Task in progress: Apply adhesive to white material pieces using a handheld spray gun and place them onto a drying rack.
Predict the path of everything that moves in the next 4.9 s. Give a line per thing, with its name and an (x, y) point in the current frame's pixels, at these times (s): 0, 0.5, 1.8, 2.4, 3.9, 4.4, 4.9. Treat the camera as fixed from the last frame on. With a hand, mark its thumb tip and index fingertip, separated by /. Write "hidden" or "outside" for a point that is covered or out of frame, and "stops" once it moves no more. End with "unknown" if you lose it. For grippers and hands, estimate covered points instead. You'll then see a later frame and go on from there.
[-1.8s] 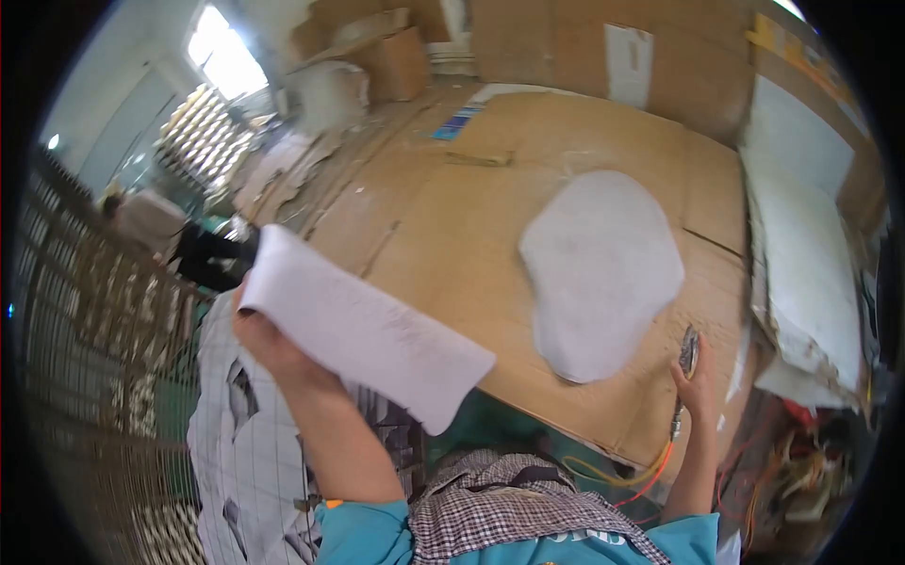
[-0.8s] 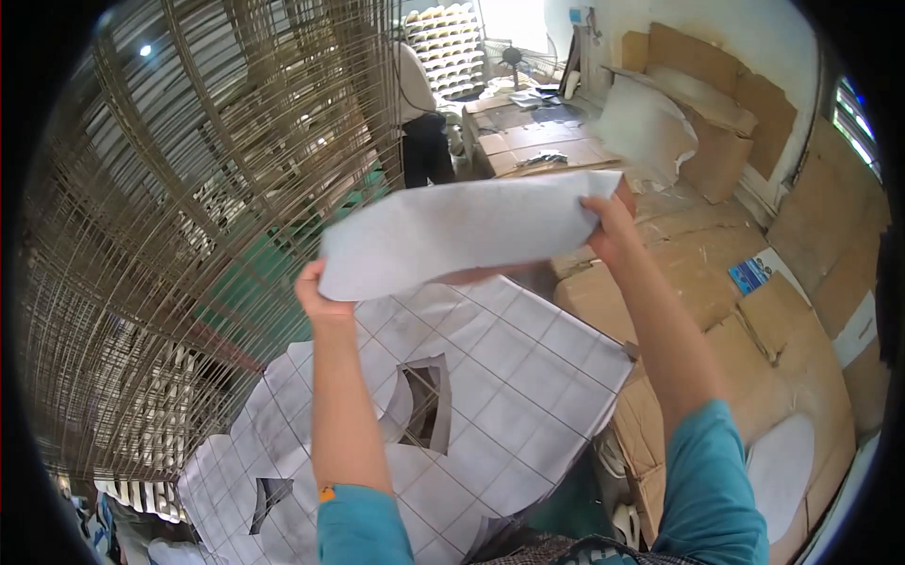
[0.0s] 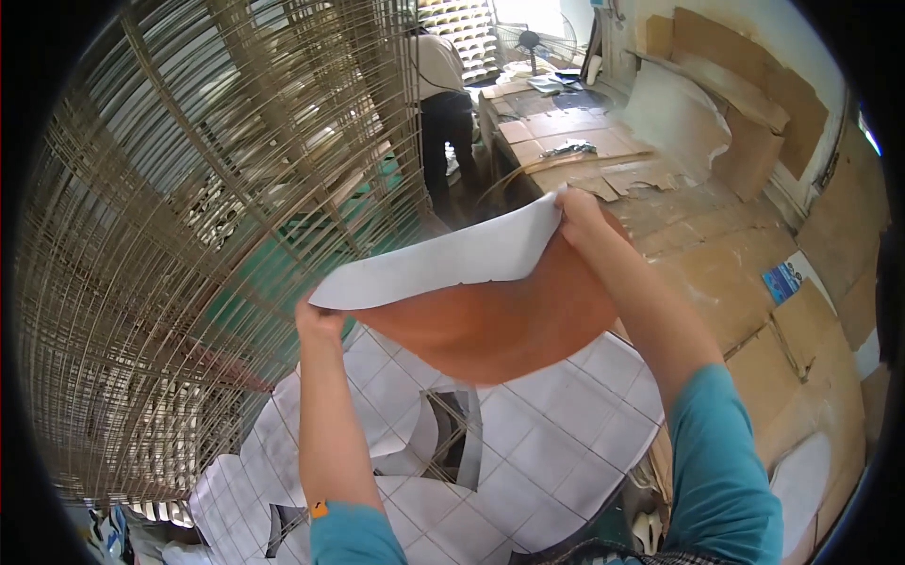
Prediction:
white material piece: (460, 290) (430, 306) (453, 308) stops
white material piece: (802, 487) (802, 487) (780, 522) (746, 467) (572, 418) (573, 427) (573, 427)
left hand: (315, 279)/(317, 270) (323, 361)/(315, 352) (703, 563)/(706, 544) (678, 459)/(684, 436) (578, 441)/(582, 433) (641, 470)/(643, 451) (632, 522)/(633, 513)
right hand: (554, 196)/(554, 188) (541, 275)/(539, 267) (779, 529)/(790, 527) (804, 405)/(806, 406) outside outside unknown

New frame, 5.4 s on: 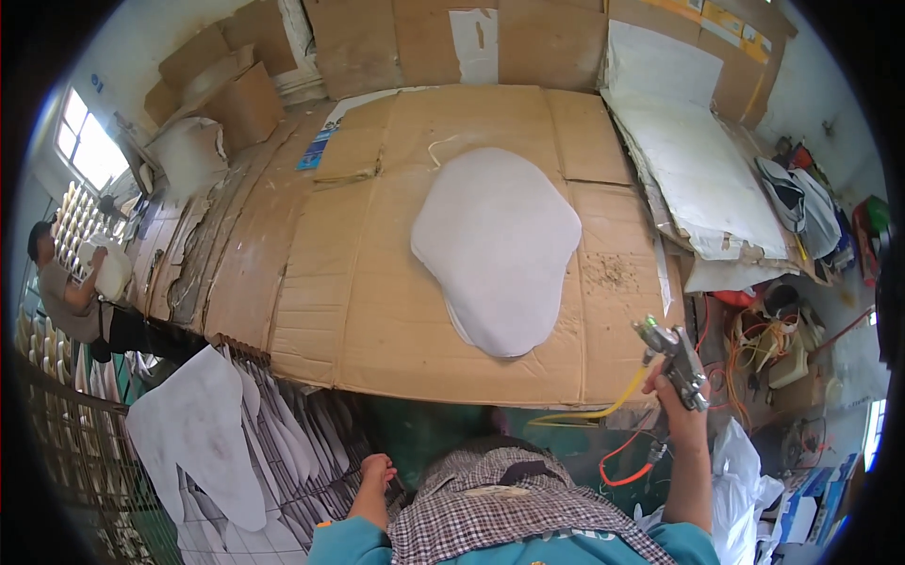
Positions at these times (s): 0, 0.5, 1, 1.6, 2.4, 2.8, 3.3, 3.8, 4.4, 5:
metal spray gun: (676, 360) (685, 386) (697, 424) (702, 417) (701, 368) (702, 366) (689, 369) (668, 383) (697, 416) (691, 473)
white material piece: (495, 249) (495, 249) (495, 249) (495, 249) (495, 245) (497, 244) (498, 237) (489, 252) (279, 405) (266, 420)
left hand: (386, 461)/(388, 458) (396, 443)/(397, 439) (397, 427)/(399, 425) (462, 342)/(457, 340) (508, 345)/(504, 364) (505, 344)/(504, 362) (485, 328)/(488, 339) (456, 351)/(453, 350) (208, 381)/(228, 348) (189, 399)/(211, 375)
right hand: (658, 380)/(666, 347) (667, 402)/(678, 368) (677, 440)/(694, 398) (680, 440)/(691, 397) (680, 399)/(694, 357) (684, 403)/(694, 371) (677, 402)/(685, 370) (653, 411)/(657, 380) (681, 436)/(692, 404) (677, 477)/(691, 438)

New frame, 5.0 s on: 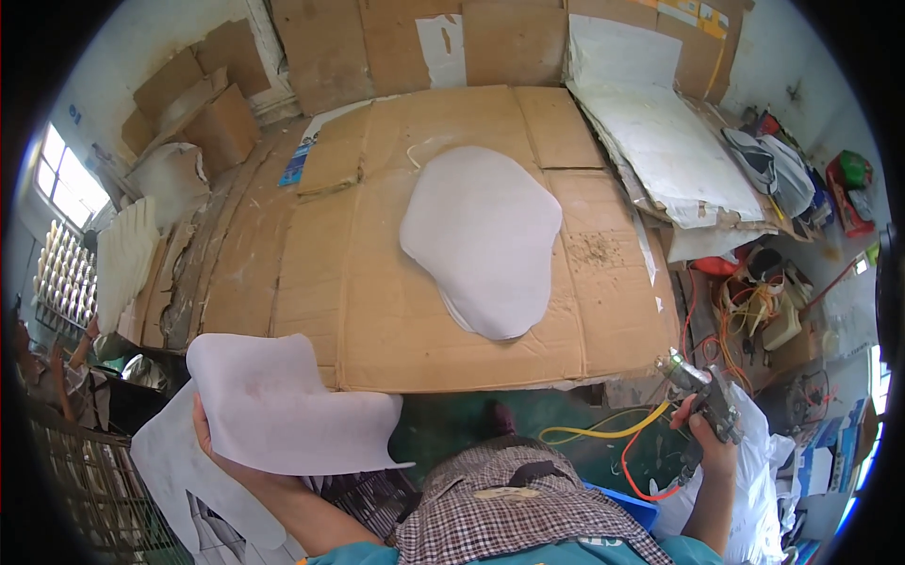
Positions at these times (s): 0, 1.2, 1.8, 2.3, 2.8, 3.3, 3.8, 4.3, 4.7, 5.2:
metal spray gun: (706, 395) (701, 393) (700, 361) (679, 372) (679, 348) (575, 285) stops
white material piece: (283, 410) (312, 406) (322, 409) (318, 397) (322, 390) (285, 374) (312, 542) outside outside outside
left hand: (201, 401)/(222, 375) (231, 387)/(248, 352) (241, 386)/(257, 356) (245, 369)/(258, 344) (240, 355)/(258, 328) (181, 364)/(198, 326) outside unknown
right hand: (692, 418)/(698, 382) (684, 422)/(690, 385) (689, 379)/(688, 368) (667, 396)/(671, 354) (673, 366)/(673, 329) (566, 286)/(569, 266) (372, 425)/(347, 408) outside outside (487, 336)/(483, 323)

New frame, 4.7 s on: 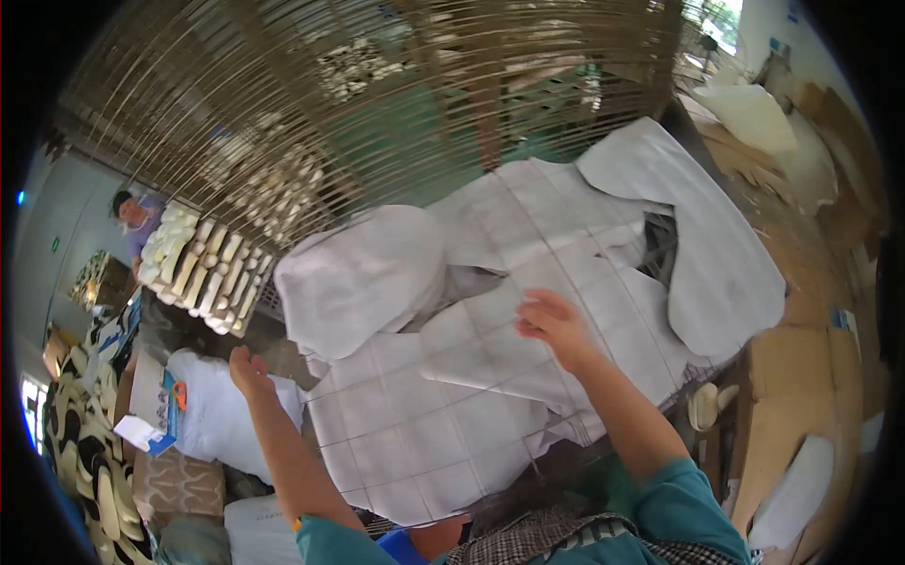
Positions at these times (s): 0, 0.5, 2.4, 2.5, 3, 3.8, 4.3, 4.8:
metal spray gun: (750, 564) (750, 564) (750, 564) (750, 564) (750, 564) outside hidden hidden
white material piece: (795, 492) (795, 492) (401, 413) (404, 413) (404, 413) hidden hidden hidden
left hand: (238, 346)/(237, 346) (651, 378)/(650, 366) (253, 422)/(250, 411) (253, 427)/(248, 421) (393, 386)/(383, 368) (744, 525)/(758, 514) (729, 508)/(736, 501) (650, 462)/(651, 459)
right hand: (532, 312)/(528, 294) (751, 510)/(758, 506) (531, 467)/(531, 462) (531, 467)/(531, 462) (734, 512)/(739, 508) outside unknown

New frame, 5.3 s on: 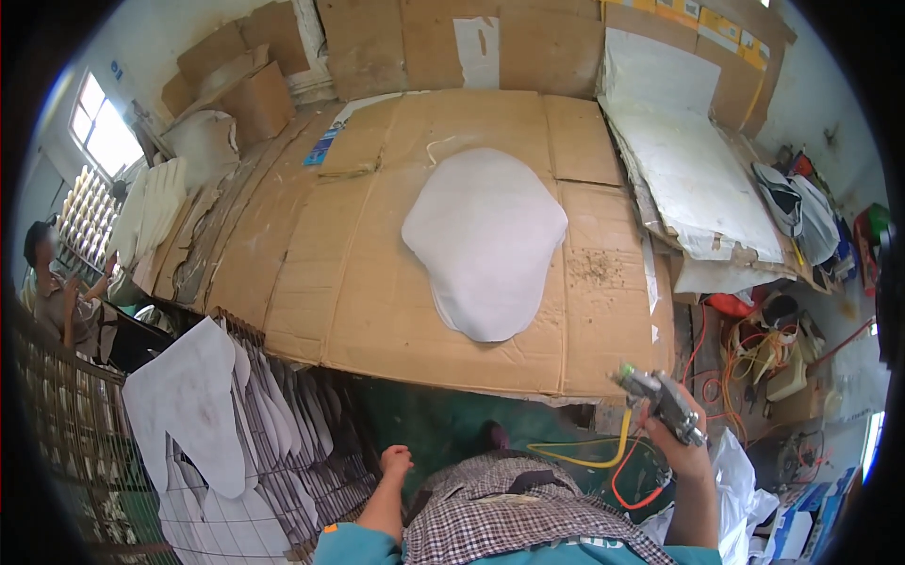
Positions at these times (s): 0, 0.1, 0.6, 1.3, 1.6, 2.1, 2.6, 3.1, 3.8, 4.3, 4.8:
metal spray gun: (663, 401) (667, 376) (682, 406) (681, 384) (692, 367) (684, 393) (695, 362) (685, 358) (682, 386) (695, 407) (689, 399)
white material piece: (484, 242) (484, 242) (484, 242) (486, 242) (485, 243) (484, 242) (485, 243) (479, 240) (395, 314) (265, 389) (310, 385)
left hand: (408, 456)/(408, 449) (410, 456)/(410, 450) (408, 396)/(406, 390) (481, 328)/(478, 340) (485, 335)/(481, 343) (487, 334)/(483, 343) (472, 325)/(457, 327) (462, 325)/(456, 332) (308, 325)/(331, 288) (204, 369)/(226, 335) (221, 402)/(234, 383)
right hand: (650, 422)/(654, 385) (653, 398)/(661, 365) (671, 421)/(679, 385) (670, 407)/(675, 370) (677, 391)/(684, 356) (673, 414)/(674, 377) (681, 385)/(688, 351) (676, 380)/(680, 350) (672, 406)/(675, 369) (681, 428)/(689, 392) (675, 419)/(684, 382)

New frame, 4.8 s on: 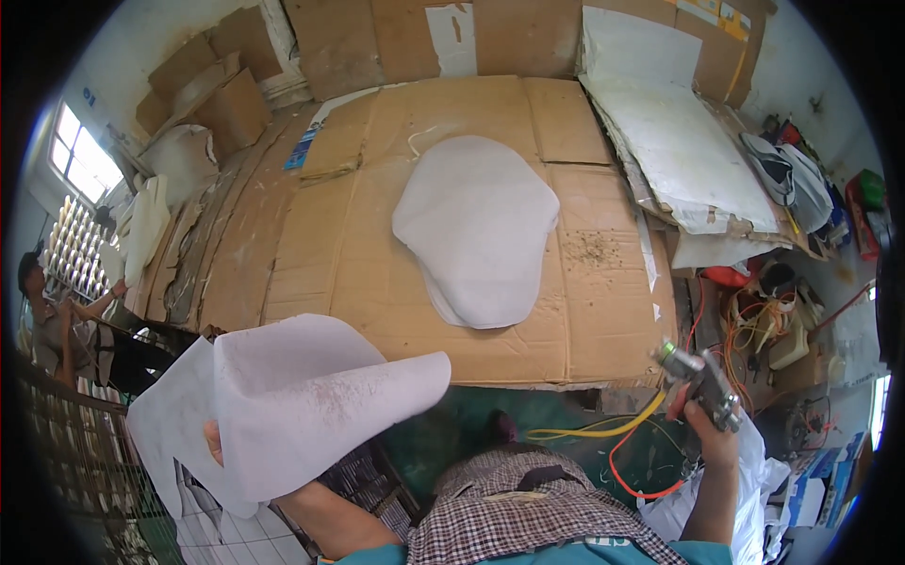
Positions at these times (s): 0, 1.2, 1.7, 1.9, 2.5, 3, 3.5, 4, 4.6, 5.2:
metal spray gun: (701, 381) (697, 375) (709, 387) (697, 397) (698, 340) (581, 265) (561, 281) stops
white material piece: (311, 403) (311, 411) (318, 402) (321, 405) (324, 404) (297, 399) (282, 476) (199, 533) outside outside
left hand: (222, 429)/(233, 408) (224, 421)/(246, 390) (223, 415)/(248, 394) (229, 407)/(260, 378) (235, 402)/(270, 353) (207, 420)/(230, 398) (192, 563)/(183, 547) outside outside (226, 508)/(215, 508)
right hand: (689, 403)/(694, 363) (682, 393)/(687, 350) (695, 411)/(703, 367) (686, 418)/(691, 373) (687, 365)/(689, 329) (574, 277)/(579, 248) (380, 350)/(362, 342) (153, 456)/(144, 442) (201, 504)/(199, 495) (460, 297)/(457, 283)

